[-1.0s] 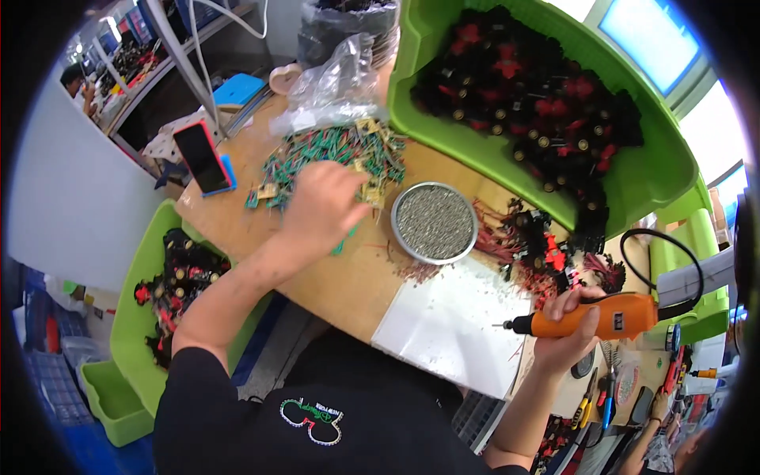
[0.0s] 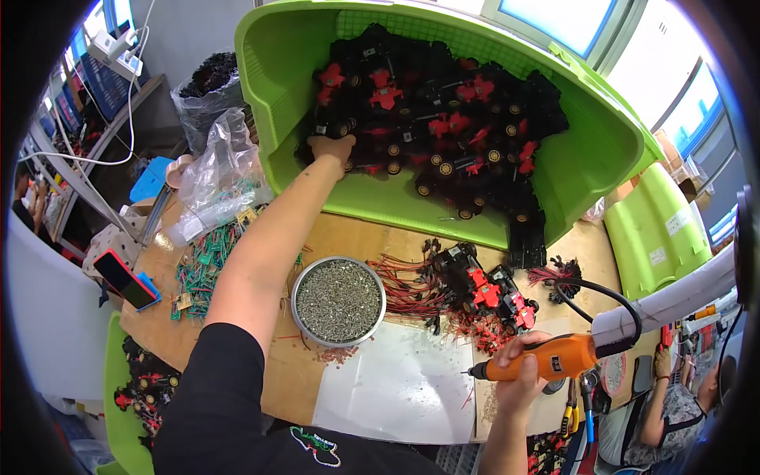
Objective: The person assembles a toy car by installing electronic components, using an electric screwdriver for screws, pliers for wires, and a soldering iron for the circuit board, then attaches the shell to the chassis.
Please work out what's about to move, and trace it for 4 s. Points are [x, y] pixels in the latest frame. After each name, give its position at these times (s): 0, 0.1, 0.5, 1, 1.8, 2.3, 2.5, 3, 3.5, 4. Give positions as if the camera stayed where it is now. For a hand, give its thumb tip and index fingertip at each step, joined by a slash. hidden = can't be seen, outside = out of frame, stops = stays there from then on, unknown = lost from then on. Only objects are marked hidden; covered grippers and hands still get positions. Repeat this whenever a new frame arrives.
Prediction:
orange electric screwdriver: [546, 359] [546, 362] [556, 352] [561, 357] [566, 282] stops
black toy car chassis: [336, 131] [337, 142] [339, 188] [358, 219] [374, 385] [361, 409] [365, 401] [371, 392] [383, 394] [385, 387]
thin red wire: hidden hidden hidden hidden hidden hidden [441, 324] [427, 356] [392, 395] [377, 402]
left hand: [355, 139]/[319, 141] [357, 150]/[319, 152] [351, 189]/[310, 176] [359, 211]/[346, 206] [345, 400]/[338, 371] [342, 388]/[348, 375] [381, 380]/[381, 352] [357, 387]/[346, 364] [369, 391]/[366, 370] [368, 401]/[373, 371]
right hand: [529, 359]/[529, 339] [526, 361]/[526, 341] [530, 341]/[535, 325] [541, 333]/[551, 317] [442, 330]/[444, 324] [435, 313]/[440, 309] [463, 316]/[460, 315] [444, 366]/[446, 357] [411, 410]/[414, 407] [385, 415]/[390, 415]

